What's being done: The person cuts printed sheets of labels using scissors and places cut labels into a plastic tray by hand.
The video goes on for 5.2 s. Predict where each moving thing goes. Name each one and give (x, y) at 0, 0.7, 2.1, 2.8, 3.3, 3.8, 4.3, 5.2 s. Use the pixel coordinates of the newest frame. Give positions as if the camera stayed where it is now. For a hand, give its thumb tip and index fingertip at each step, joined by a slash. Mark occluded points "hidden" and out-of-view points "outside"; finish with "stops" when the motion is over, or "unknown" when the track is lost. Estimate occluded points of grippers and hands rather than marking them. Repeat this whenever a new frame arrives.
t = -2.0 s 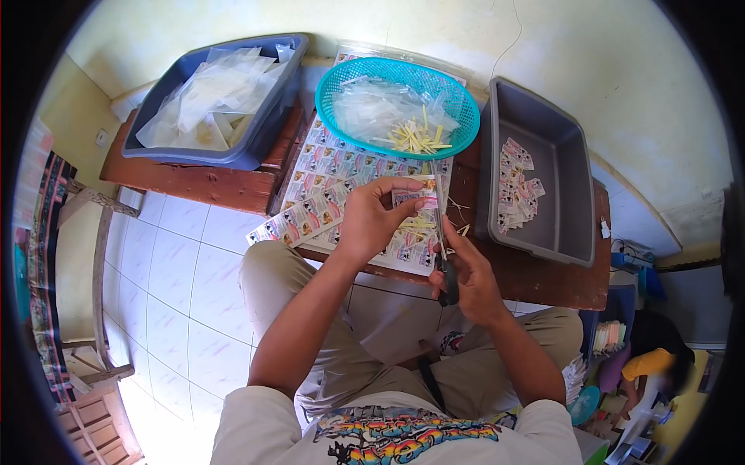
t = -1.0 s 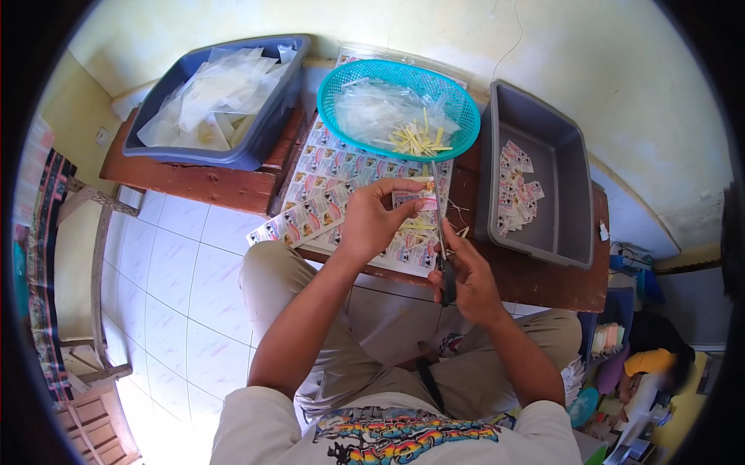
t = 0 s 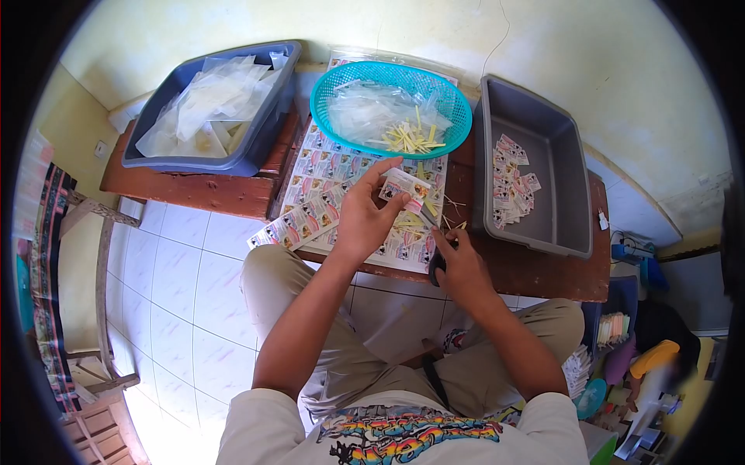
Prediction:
small printed label: (405, 191) (412, 191) (415, 189) (423, 188) (407, 182) (396, 173) (404, 178) (409, 181)
left hand: (406, 197)/(398, 160) (409, 197)/(401, 162) (404, 204)/(406, 193) (418, 203)/(414, 194) (404, 196)/(399, 189) (395, 188)/(388, 181) (403, 193)/(397, 186) (407, 195)/(401, 188)
right hand: (439, 271)/(437, 231) (434, 270)/(435, 227) (436, 221)/(443, 199) (439, 266)/(438, 229) (438, 276)/(439, 224) (428, 286)/(437, 220) stops

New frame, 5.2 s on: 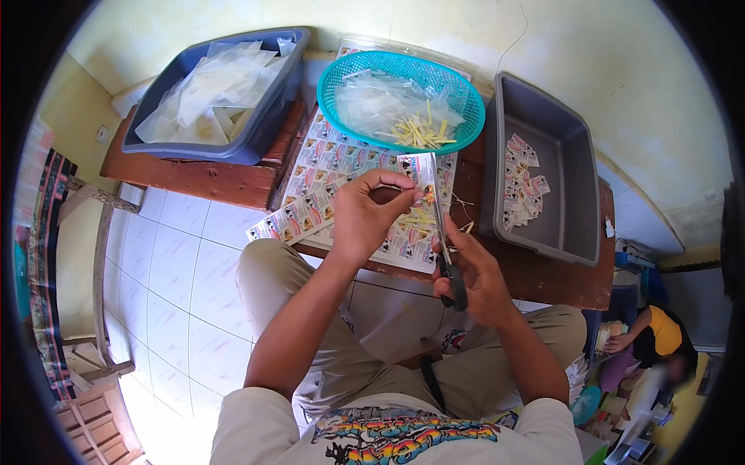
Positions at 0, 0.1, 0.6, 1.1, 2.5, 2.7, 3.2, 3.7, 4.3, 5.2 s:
black-handled scissors: (445, 246) (445, 246) (444, 245) (444, 245) (445, 244) (445, 243) (445, 243) (447, 238) (448, 237) (452, 233)
right hand: (431, 288)/(444, 216) (431, 288)/(444, 216) (431, 282)/(444, 214) (431, 284)/(444, 214) (430, 279)/(444, 215) (430, 279)/(443, 215) (430, 281)/(443, 215) (432, 279)/(446, 215) (432, 277)/(448, 212) (436, 269)/(452, 210)

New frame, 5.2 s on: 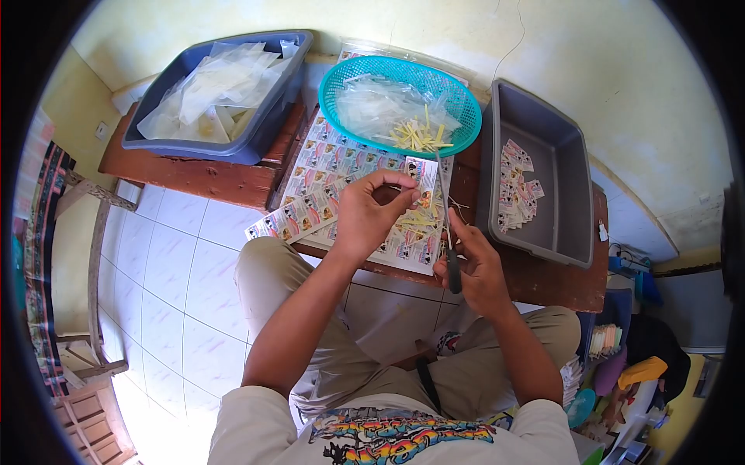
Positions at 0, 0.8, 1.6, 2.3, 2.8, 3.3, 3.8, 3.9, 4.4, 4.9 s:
black-handled scissors: (448, 232) (437, 236) (436, 240) (436, 240) (436, 240) (437, 239) (442, 239) (445, 242) stops
small printed label: (420, 180) (420, 185) (418, 194) (431, 193) (414, 192) (423, 192) (415, 186) (418, 186) (415, 175) (416, 179)
left hand: (415, 194)/(412, 185) (405, 190)/(410, 181) (399, 191)/(410, 186) (422, 201)/(423, 186) (404, 196)/(407, 182) (414, 197)/(414, 182) (410, 193)/(407, 179) (413, 192)/(409, 177) stops
right hand: (433, 267)/(449, 211) (439, 266)/(435, 227) (438, 235)/(440, 209) (446, 200)/(449, 185) (431, 256)/(441, 221) (432, 268)/(437, 226) (441, 273)/(445, 220) (440, 273)/(447, 219) (442, 287)/(454, 218) (438, 284)/(449, 217)

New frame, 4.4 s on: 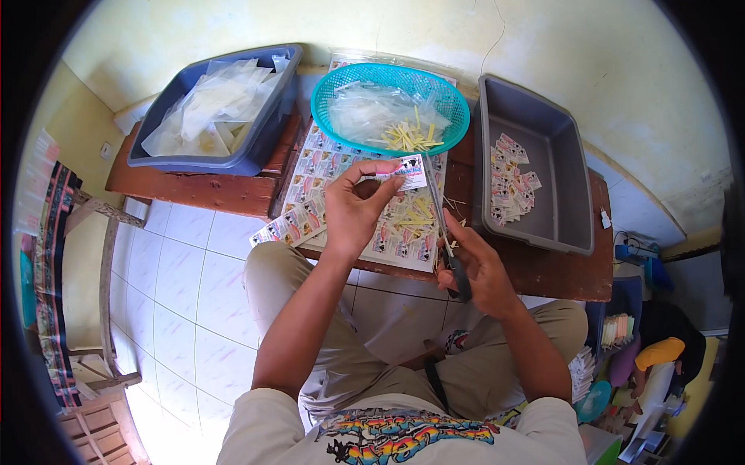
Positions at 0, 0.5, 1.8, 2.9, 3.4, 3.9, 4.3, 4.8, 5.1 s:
right hand: (435, 279)/(444, 212) (431, 277)/(439, 211) (430, 273)/(438, 209) (424, 274)/(437, 209) (424, 273)/(436, 210) (428, 269)/(441, 208) (427, 267)/(438, 217) (439, 266)/(434, 226) (437, 260)/(430, 223)

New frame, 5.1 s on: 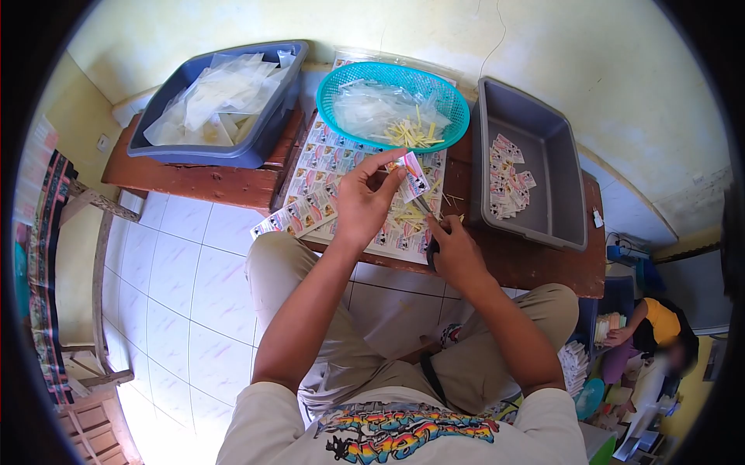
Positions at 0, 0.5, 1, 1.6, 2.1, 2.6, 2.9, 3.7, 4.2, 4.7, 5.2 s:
black-handled scissors: (435, 228) (436, 229) (444, 235) (444, 235) (444, 235) (438, 232) (438, 230) (451, 233) stops
small printed label: (407, 177) (423, 183) (432, 192) (428, 192) (425, 193) (430, 191) (424, 187) (412, 171) (417, 174) stops
left hand: (403, 172)/(404, 153) (419, 176)/(422, 159) (427, 185)/(429, 168) (423, 196)/(427, 184) (418, 201)/(421, 189) (424, 203)/(426, 186) (420, 200)/(422, 184) (410, 186)/(408, 169) (416, 190)/(413, 170) stops
right hand: (436, 253)/(430, 217) (440, 248)/(435, 216) (443, 206)/(445, 189) (442, 202)/(446, 193) (442, 233)/(449, 212) (435, 257)/(439, 222) (436, 257)/(439, 219) (438, 273)/(448, 210) stops

